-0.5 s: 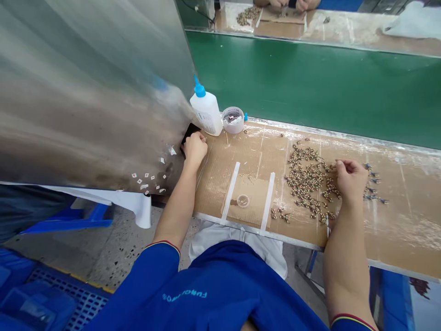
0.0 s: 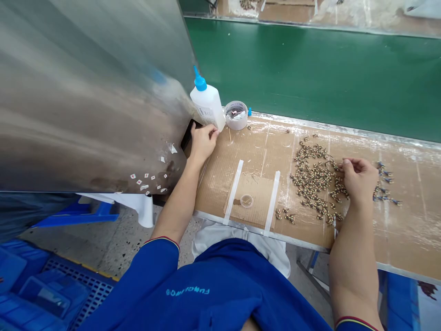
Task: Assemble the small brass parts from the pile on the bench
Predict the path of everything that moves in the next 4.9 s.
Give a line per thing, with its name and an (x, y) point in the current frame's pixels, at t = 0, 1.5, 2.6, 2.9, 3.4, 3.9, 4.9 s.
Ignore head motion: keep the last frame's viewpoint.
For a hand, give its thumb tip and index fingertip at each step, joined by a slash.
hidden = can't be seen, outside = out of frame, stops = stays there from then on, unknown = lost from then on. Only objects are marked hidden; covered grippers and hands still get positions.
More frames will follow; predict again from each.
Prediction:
small brass part with blue tip: hidden (252, 151) (263, 164) (266, 168) (265, 172) stops
thin wooden toothpick: hidden hidden (246, 197) (246, 197) (275, 167) (272, 168) (270, 170)
left hand: (216, 132)/(218, 136) (255, 152)/(251, 153) (263, 169)/(261, 166) (267, 173)/(264, 170) (266, 175)/(264, 173) stops
right hand: (341, 164)/(342, 162) (256, 189)/(254, 188) (248, 195)/(245, 202) (245, 196)/(246, 202) (280, 162)/(279, 167) (276, 163)/(276, 167) (272, 166)/(272, 170)

